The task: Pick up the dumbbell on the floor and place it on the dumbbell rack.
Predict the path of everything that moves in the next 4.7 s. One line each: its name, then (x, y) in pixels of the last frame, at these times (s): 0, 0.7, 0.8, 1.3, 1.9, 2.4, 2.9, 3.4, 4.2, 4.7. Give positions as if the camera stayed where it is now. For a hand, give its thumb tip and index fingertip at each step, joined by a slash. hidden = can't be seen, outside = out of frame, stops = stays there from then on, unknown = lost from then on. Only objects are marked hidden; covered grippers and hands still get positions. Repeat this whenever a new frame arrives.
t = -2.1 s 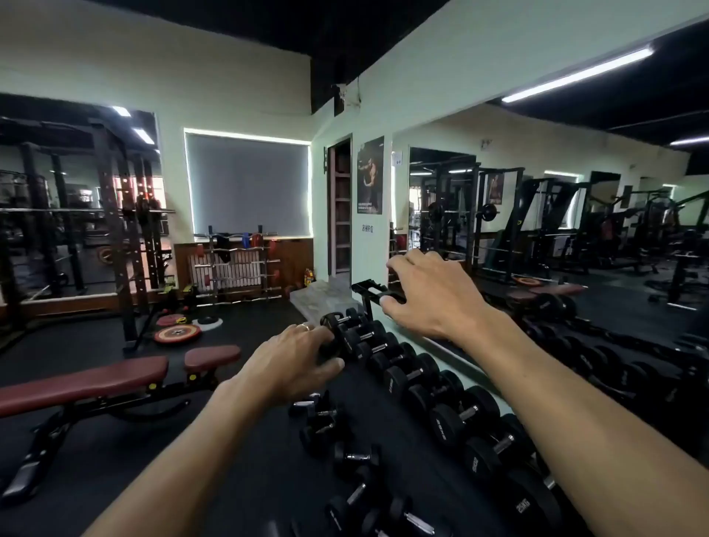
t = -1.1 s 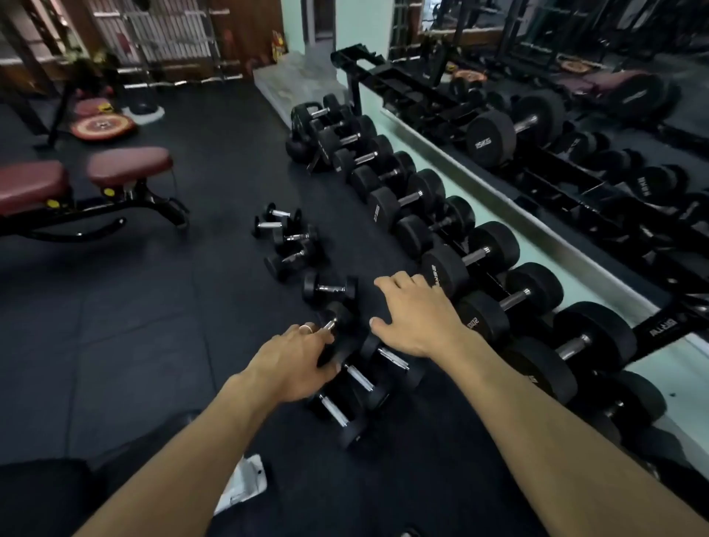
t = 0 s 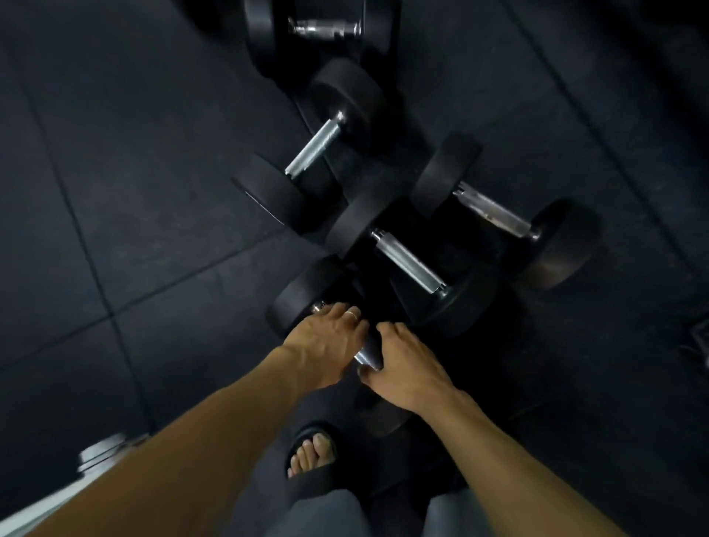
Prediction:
black 10 kg dumbbell: (350, 343) (350, 342) (348, 342) (350, 347) (398, 481) hidden hidden hidden hidden hidden
left hand: (345, 351)/(364, 317) (338, 346)/(327, 344) (337, 323)/(340, 333) (358, 331)/(338, 318) (424, 443)/(374, 393) unknown
right hand: (357, 371)/(374, 330) (355, 379)/(358, 353) (354, 379)/(358, 355) (357, 384)/(355, 358) outside unknown

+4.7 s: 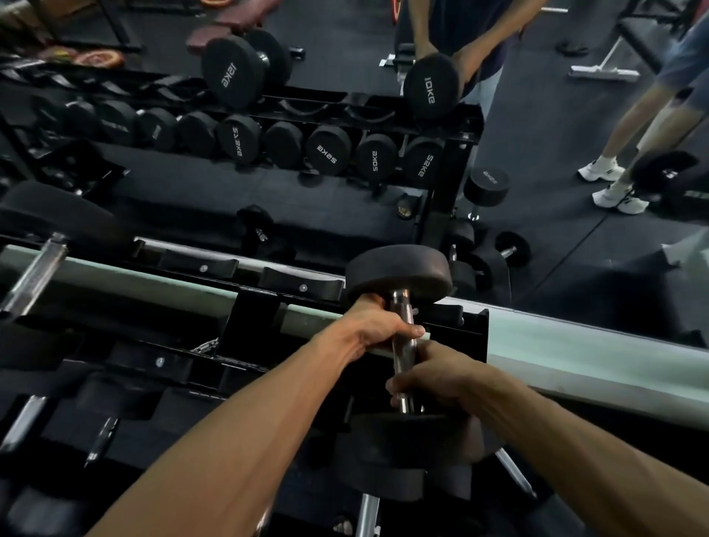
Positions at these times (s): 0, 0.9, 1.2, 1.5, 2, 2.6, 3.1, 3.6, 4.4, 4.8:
left hand: (424, 335)/(412, 312) (430, 345)/(421, 320) (430, 346)/(422, 322) (427, 340)/(414, 319) (347, 366)/(335, 356) outside outside outside outside outside
right hand: (390, 390)/(393, 363) (388, 397)/(393, 367) (389, 398)/(393, 372) (385, 393)/(394, 376) (379, 372)/(395, 334) outside outside outside outside outside

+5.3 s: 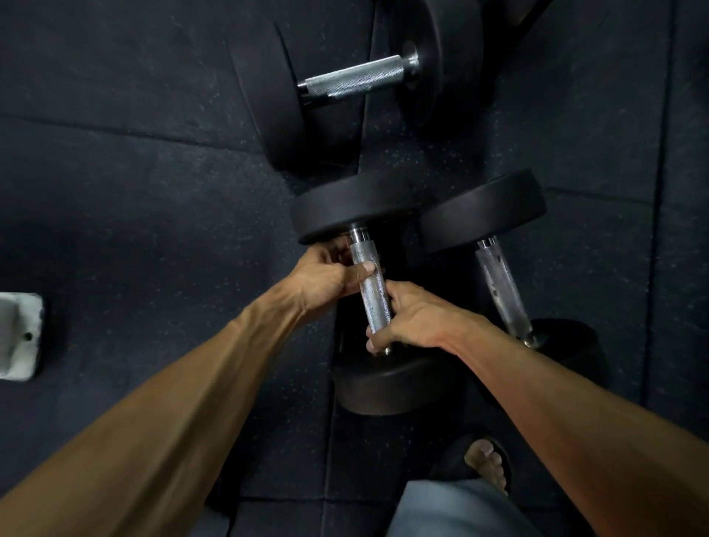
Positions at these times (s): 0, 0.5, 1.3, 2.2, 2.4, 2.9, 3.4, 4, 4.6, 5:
black 10 kg dumbbell: (373, 291) (369, 373) hidden hidden hidden hidden hidden hidden hidden hidden
left hand: (373, 270)/(375, 251) (367, 337)/(367, 311) unknown
right hand: (368, 353)/(363, 300) (360, 474)/(356, 385) unknown

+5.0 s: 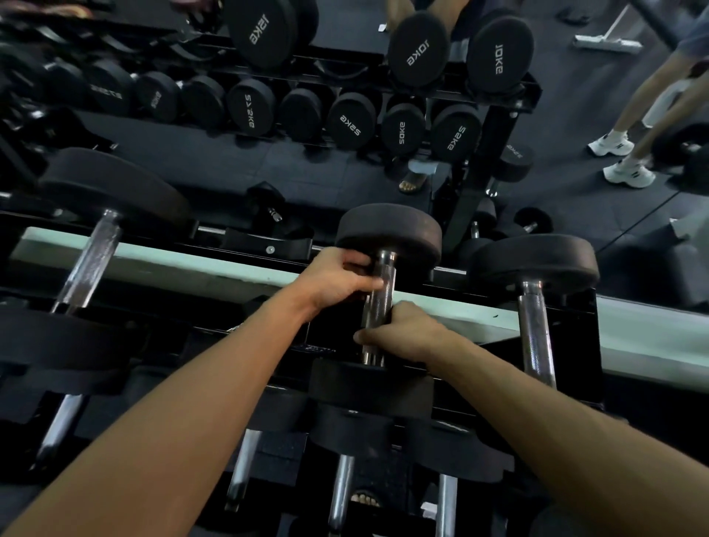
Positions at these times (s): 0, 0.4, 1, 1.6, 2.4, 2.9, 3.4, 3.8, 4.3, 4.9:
left hand: (381, 287)/(373, 268) (241, 337)/(237, 311) outside outside outside outside outside outside outside outside
right hand: (359, 339)/(370, 337) (271, 319)/(290, 267) unknown

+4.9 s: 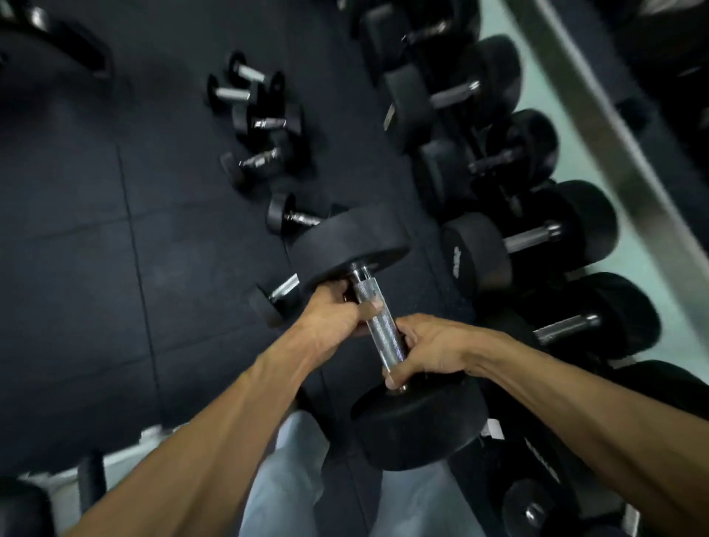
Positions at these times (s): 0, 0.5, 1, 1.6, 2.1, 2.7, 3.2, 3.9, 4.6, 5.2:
black 12.5 kg dumbbell: (380, 327) (598, 219) outside outside outside outside outside outside outside outside
left hand: (381, 306)/(377, 291) (596, 198)/(605, 178) outside outside outside outside outside outside outside outside
right hand: (387, 386)/(385, 356) (556, 296)/(551, 269) outside outside outside outside outside outside outside outside

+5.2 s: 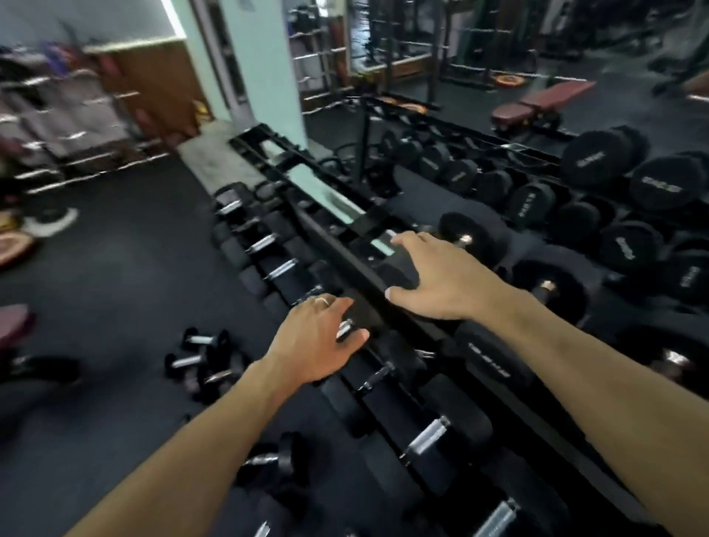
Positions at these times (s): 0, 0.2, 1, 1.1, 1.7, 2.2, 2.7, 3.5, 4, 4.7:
black 12.5 kg dumbbell: (263, 529) (263, 529) (263, 529) (263, 529) outside outside outside outside (131, 523) (176, 330)
left hand: (367, 328)/(350, 297) (264, 386)/(246, 347) outside outside outside outside outside outside (76, 495)/(86, 500) (146, 287)/(143, 298)
right hand: (383, 291)/(389, 235) (259, 333)/(262, 268) (128, 517)/(128, 468) (154, 510)/(149, 471) (240, 525)/(221, 516) (269, 531)/outside (270, 533)/outside outside outside (135, 354)/(156, 346)

